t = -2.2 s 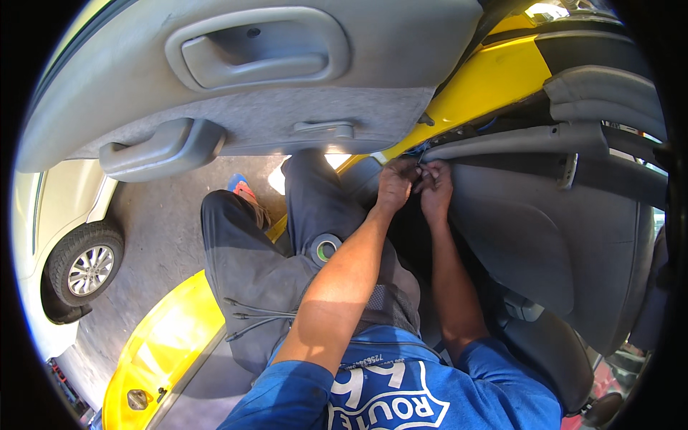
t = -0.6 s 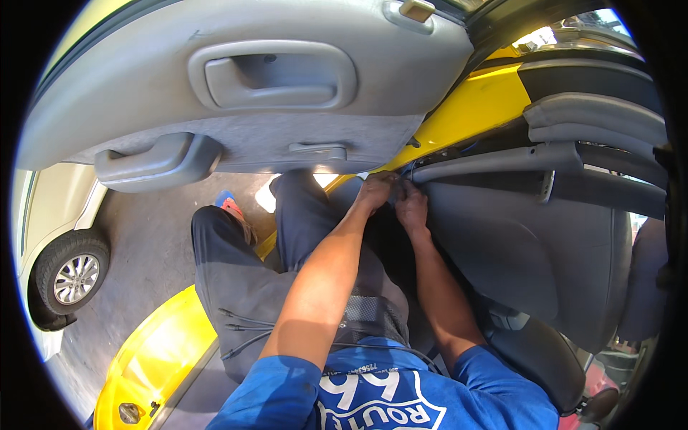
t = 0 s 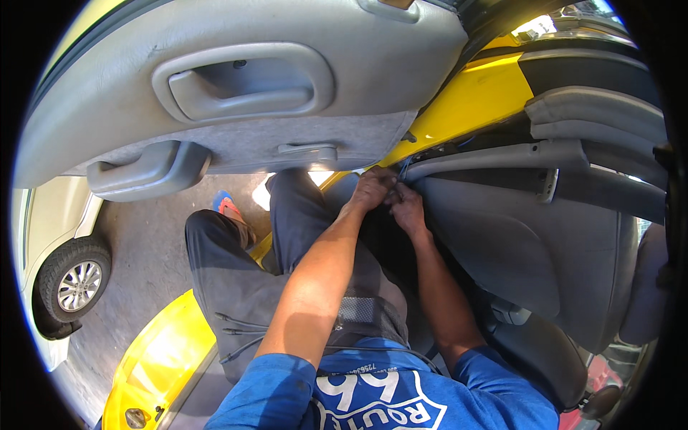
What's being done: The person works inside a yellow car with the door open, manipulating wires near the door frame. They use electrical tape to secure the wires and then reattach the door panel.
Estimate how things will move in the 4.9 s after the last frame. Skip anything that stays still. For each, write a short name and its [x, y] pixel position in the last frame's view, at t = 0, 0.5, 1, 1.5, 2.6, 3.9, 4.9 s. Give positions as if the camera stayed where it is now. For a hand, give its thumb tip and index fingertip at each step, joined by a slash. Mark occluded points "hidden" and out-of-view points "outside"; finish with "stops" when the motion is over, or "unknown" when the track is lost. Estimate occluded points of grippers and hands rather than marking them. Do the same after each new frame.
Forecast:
roll of black electrical tape: [314, 267] [314, 267] [314, 267] [314, 267] [309, 245] [298, 241] [291, 237]
left hand: [393, 180]/[392, 177] [395, 182]/[393, 177] [385, 181]/[384, 174] [357, 178]/[361, 167] [312, 265]/[314, 250] [314, 262]/[308, 243] [308, 260]/[299, 240]
right hand: [392, 193]/[389, 184] [401, 205]/[404, 194] [410, 184]/[410, 179] [403, 204]/[407, 193] [326, 255]/[317, 239] [314, 254]/[313, 248] [309, 251]/[309, 246]

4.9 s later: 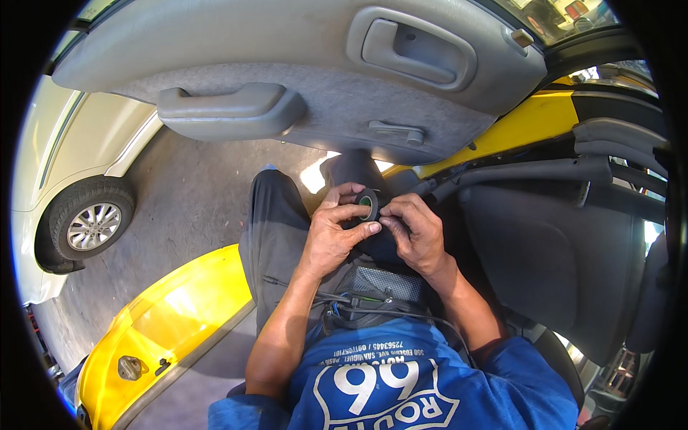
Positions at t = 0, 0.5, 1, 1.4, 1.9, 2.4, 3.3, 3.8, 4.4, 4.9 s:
roll of black electrical tape: [367, 204] [367, 200] [362, 198] [366, 203] [369, 214] [377, 217] [377, 219] [375, 219] [375, 220] [377, 231]
left hand: [379, 229]/[371, 210] [379, 225]/[372, 208] [375, 223]/[370, 206] [373, 226]/[370, 210] [381, 240]/[374, 222] [383, 239]/[380, 225] [377, 229]/[376, 225] [376, 224]/[374, 224] [377, 222]/[371, 220] [389, 248]/[369, 235]
right hand: [383, 219]/[387, 213] [382, 216]/[385, 208] [381, 214]/[384, 203] [385, 212]/[385, 202] [390, 222]/[392, 214] [398, 219]/[398, 209] [402, 220]/[399, 213] [391, 223]/[394, 217] [389, 224]/[395, 221] [411, 231]/[416, 226]

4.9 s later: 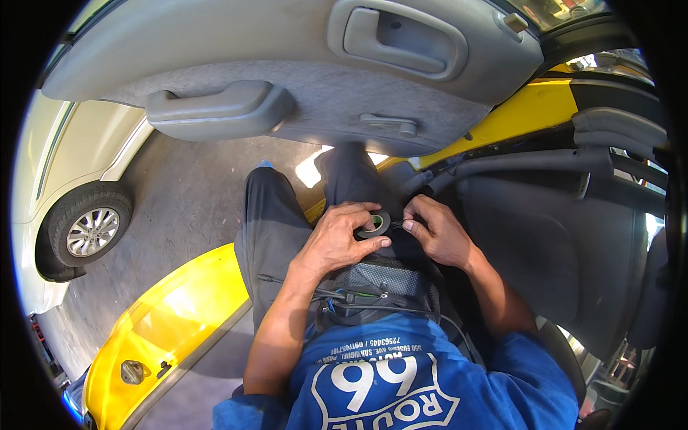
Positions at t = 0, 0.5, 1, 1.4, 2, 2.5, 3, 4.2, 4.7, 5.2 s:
roll of black electrical tape: [373, 225] [366, 225] [360, 229] [387, 229] [369, 224] [357, 225] [350, 231] [342, 242] [366, 262] [314, 269]
strip of black electrical tape: [397, 224] [413, 220] [416, 231] [405, 228] [384, 220] [373, 211] [365, 216] [369, 249] [401, 260] [512, 226]
left hand: [385, 243]/[364, 230] [380, 242]/[357, 232] [387, 244]/[373, 224] [412, 240]/[390, 233] [404, 206]/[359, 222] [387, 193]/[340, 211] [378, 205]/[346, 214] [366, 259]/[347, 238] [399, 286]/[381, 260] [342, 275]/[352, 261]
right hand: [407, 225]/[412, 219] [445, 216]/[450, 215] [451, 228]/[453, 232] [450, 239]/[451, 221] [387, 228]/[381, 195] [376, 217]/[369, 206] [368, 222]/[372, 211] [375, 257]/[373, 247] [394, 276]/[395, 269] [493, 235]/[499, 232]

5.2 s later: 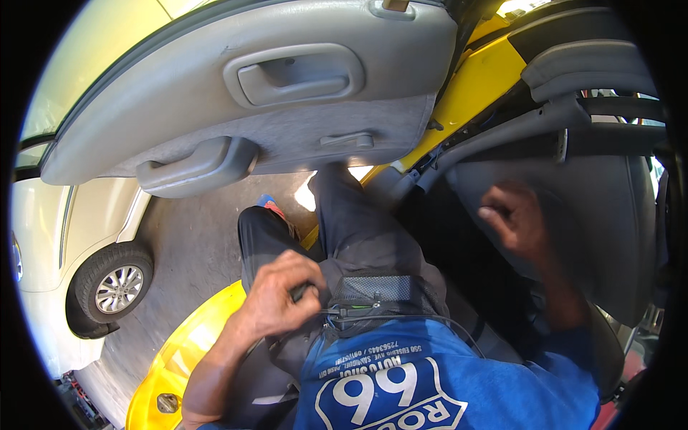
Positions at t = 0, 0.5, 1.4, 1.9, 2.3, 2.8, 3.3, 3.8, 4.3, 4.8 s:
roll of black electrical tape: [302, 292] hidden hidden [379, 245] stops
strip of black electrical tape: [493, 211] [444, 205] [425, 189] [410, 199] [414, 208] [410, 197] [403, 202] [399, 210] [440, 206] [437, 188]
left hand: [325, 294]/[332, 280] [400, 249]/[398, 227] [409, 265]/[417, 246] [410, 199]/[398, 170] [411, 209]/[391, 169] [405, 205]/[394, 170] [393, 200]/[388, 186] [388, 202]/[383, 200] [403, 179]/[402, 166] [422, 171]/[425, 168]
right hand: [476, 225]/[481, 220] [458, 219]/[445, 191] [443, 195]/[433, 159] [410, 224]/[406, 185] [420, 231]/[422, 197] [418, 224]/[413, 192] [413, 221]/[407, 207] [410, 222]/[409, 218] [448, 215]/[448, 215] [441, 195]/[439, 197]

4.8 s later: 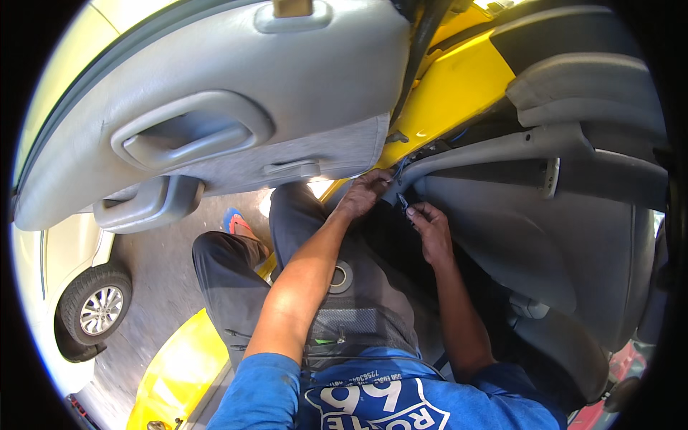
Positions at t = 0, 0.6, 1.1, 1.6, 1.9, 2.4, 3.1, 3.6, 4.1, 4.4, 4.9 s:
strip of black electrical tape: [403, 203] [407, 197] [392, 188] [392, 201] [391, 200] [387, 198] [387, 210] [391, 214] [394, 213] [399, 199] [396, 188]
left hand: [388, 182]/[391, 179] [390, 187]/[388, 180] [379, 191]/[387, 178] [381, 183]/[382, 190] [385, 189]/[385, 193] [376, 188]/[379, 189] [384, 202]/[385, 202] [385, 199]/[385, 200] [382, 199]/[383, 200] [377, 188]/[378, 180] [383, 177]/[387, 174]
right hand: [407, 212]/[406, 213] [421, 200]/[413, 199] [400, 191]/[397, 190] [398, 212]/[400, 198] [398, 223]/[398, 201] [389, 232]/[395, 204] [396, 215]/[389, 208] [400, 215]/[393, 213] [399, 218]/[397, 218] [404, 207]/[402, 205] [400, 193]/[402, 191]

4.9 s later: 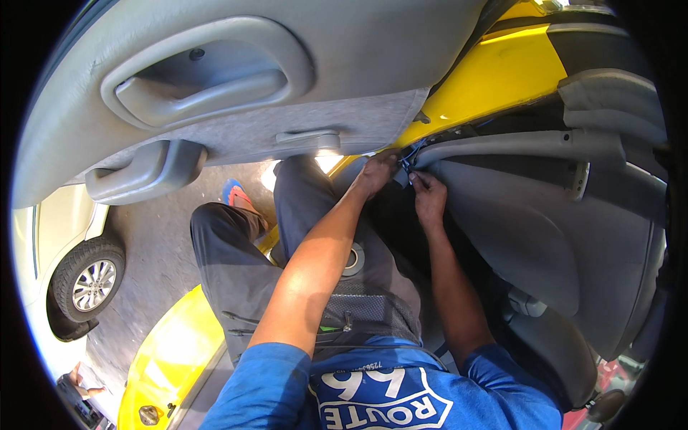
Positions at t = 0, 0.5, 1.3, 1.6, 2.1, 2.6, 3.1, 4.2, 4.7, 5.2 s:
strip of black electrical tape: [407, 170] [410, 168] [409, 171] [408, 170] [411, 172] [410, 171] [408, 158] [413, 182] [417, 188] [406, 187]
left hand: [395, 157]/[399, 154] [397, 159]/[402, 159] [401, 167]/[402, 163] [401, 175]/[406, 169] [402, 165]/[404, 165] [406, 164]/[404, 164] [401, 171]/[402, 162] [400, 171]/[407, 163] [407, 172]/[410, 166] [404, 186]/[403, 166]
right hand: [412, 176]/[413, 174] [413, 175]/[414, 173] [415, 180]/[417, 174] [405, 172]/[407, 170] [416, 174]/[414, 169] [412, 181]/[411, 161] [413, 184]/[412, 156] [415, 194]/[420, 190] [419, 199]/[424, 195] [406, 193]/[411, 190]

